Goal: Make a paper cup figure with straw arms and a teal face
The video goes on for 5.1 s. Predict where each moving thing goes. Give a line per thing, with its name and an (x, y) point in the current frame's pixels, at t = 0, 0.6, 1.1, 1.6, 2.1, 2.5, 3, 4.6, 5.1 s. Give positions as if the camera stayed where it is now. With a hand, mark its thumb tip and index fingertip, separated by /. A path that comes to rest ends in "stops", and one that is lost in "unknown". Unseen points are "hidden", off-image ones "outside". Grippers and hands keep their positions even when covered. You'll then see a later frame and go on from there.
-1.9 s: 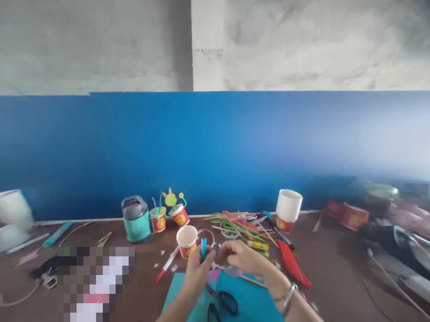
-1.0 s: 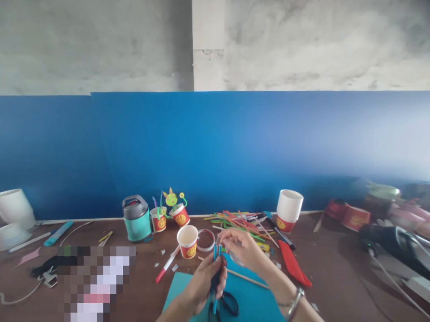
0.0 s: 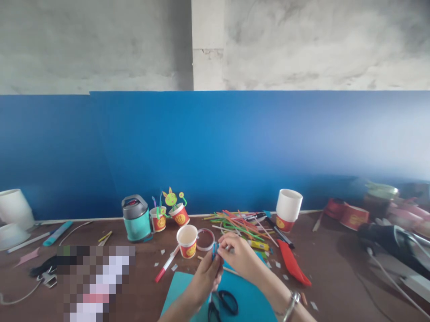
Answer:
blue bendy straw bundle: (214, 252) (214, 252) (214, 256) (216, 257) (220, 256) (224, 259) (225, 263) (214, 249) (213, 250)
small clear tape roll: hidden hidden hidden (235, 274) (222, 271) (229, 269) (222, 249) hidden (227, 253)
left hand: (222, 254)/(224, 260) (223, 255)/(225, 253) (221, 256)/(225, 260) (218, 249)/(217, 257) (219, 249)/(217, 262) (223, 255)/(221, 268) (227, 261)/(223, 272) (216, 246)/(216, 253) (215, 244)/(214, 253)
right hand: (221, 249)/(221, 257) (216, 248)/(220, 255) (215, 249)/(213, 251) (216, 248)/(211, 239) (220, 243)/(231, 263) (221, 252)/(234, 262) (218, 244)/(232, 255) unknown

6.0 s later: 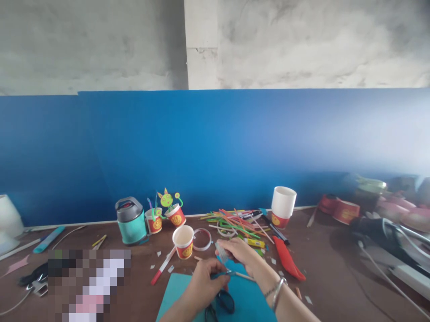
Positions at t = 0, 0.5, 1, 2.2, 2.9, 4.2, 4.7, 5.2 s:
blue bendy straw bundle: (220, 271) (217, 269) hidden (208, 246) (202, 253) stops
small clear tape roll: (222, 253) (215, 246) (212, 252) (220, 255) (208, 269) (208, 274) (208, 276) (207, 273)
black-handled scissors: (216, 303) (216, 303) (216, 303) (216, 303) hidden (225, 264) stops
left hand: (227, 276)/(225, 275) (227, 269)/(219, 263) unknown
right hand: (216, 241)/(224, 257) (210, 244)/(215, 255) (211, 252)/(219, 263) (224, 261)/(229, 266) unknown

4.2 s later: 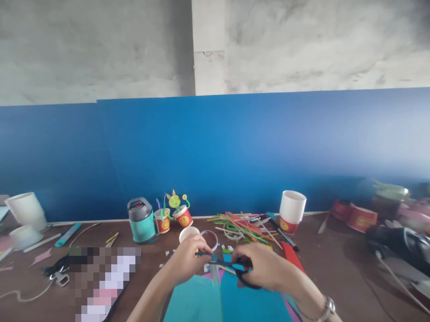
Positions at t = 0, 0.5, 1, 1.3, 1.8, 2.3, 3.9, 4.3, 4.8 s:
blue bendy straw bundle: (206, 255) (206, 257) (206, 254) (210, 252) (208, 248) (208, 253) (211, 255) (218, 249) (223, 259)
small clear tape roll: (216, 276) (216, 278) (214, 275) (214, 268) (215, 267) (213, 270) (207, 264) stops
black-handled scissors: (232, 267) (233, 270) (232, 269) (231, 266) (233, 263) (232, 266) (215, 303) stops
left hand: (210, 258)/(215, 258) (211, 262)/(216, 262) (211, 256)/(216, 259) (213, 252)/(215, 255) (211, 247)/(212, 249) (210, 255)/(213, 256) (215, 240)/(210, 239) (217, 248)/(218, 243) (229, 264)/(222, 261)
right hand: (246, 281)/(234, 270) (244, 285)/(233, 276) (242, 285)/(234, 274) (241, 281)/(233, 268) (241, 277)/(235, 262) (243, 278)/(234, 269) (225, 274)/(222, 280) (216, 242)/(212, 248) (224, 236)/(225, 243)

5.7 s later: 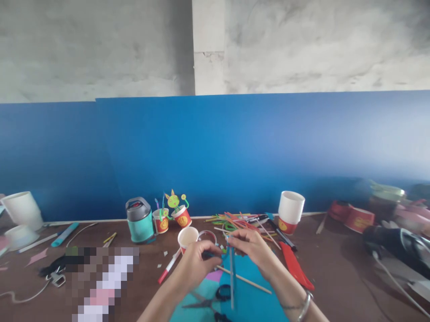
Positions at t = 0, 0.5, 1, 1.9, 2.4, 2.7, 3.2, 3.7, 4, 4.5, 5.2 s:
blue bendy straw bundle: (230, 263) (228, 259) (224, 254) (220, 247) (219, 250) (220, 260) (224, 257) (224, 254) (232, 231) (226, 230) (219, 240)
red and white paper cup: (187, 239) (187, 239) (187, 239) (187, 239) (187, 239) (187, 239) (187, 239) (187, 239) (190, 243) (209, 242) (213, 243)
left hand: (221, 260)/(222, 257) (222, 245)/(219, 260) (226, 248)/(219, 261) (213, 235)/(210, 243) (219, 244)/(214, 253) (222, 259)/(214, 267) (225, 257)/(220, 271) unknown
right hand: (224, 238)/(228, 245) (223, 245)/(225, 251) (218, 241)/(224, 247) (224, 249)/(220, 246) (221, 241)/(229, 257) (221, 256)/(234, 268) (224, 241)/(234, 255) (223, 239)/(232, 252) (237, 221)/(240, 233) (233, 232)/(228, 229) (226, 241)/(218, 240)

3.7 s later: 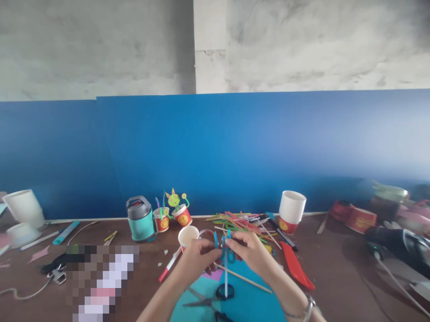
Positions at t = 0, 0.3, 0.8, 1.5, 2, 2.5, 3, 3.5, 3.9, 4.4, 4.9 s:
blue bendy straw bundle: (225, 253) (233, 230) (227, 229) (220, 239) (223, 247) (226, 252) (230, 260) (222, 250) (216, 243) (222, 247) (230, 252)
red and white paper cup: (188, 238) (190, 242) (210, 241) (213, 242) (212, 243) (221, 254) (222, 260) (218, 256) (220, 258) (227, 270) (226, 262)
right hand: (224, 238)/(232, 251) (238, 220)/(240, 233) (234, 231)/(229, 228) (227, 241)/(219, 239) (224, 246)/(217, 246) (224, 255)/(217, 257) (232, 266)/(223, 266) (224, 249)/(220, 254) (225, 245)/(220, 253) (224, 247)/(223, 255) (228, 233)/(229, 243)

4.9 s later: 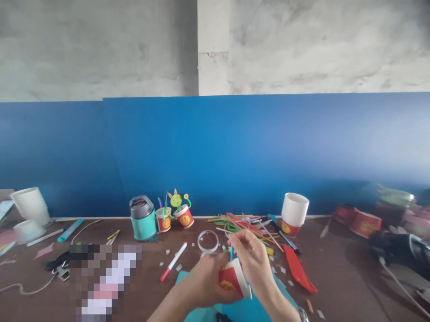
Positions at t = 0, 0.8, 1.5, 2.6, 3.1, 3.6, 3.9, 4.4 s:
blue bendy straw bundle: (232, 253) (225, 249) (225, 249) (226, 255) (228, 258) (226, 256) (226, 258) (227, 263)
red and white paper cup: (227, 263) (226, 251) (223, 250) (224, 254) (228, 258) (225, 256) (226, 258) hidden
right hand: (230, 234)/(231, 244) (231, 229)/(230, 235) (226, 240)/(225, 248) (232, 245)/(228, 252) (234, 245)/(228, 253) (234, 247)/(229, 253) (232, 245)/(226, 252) (229, 245)/(223, 252)

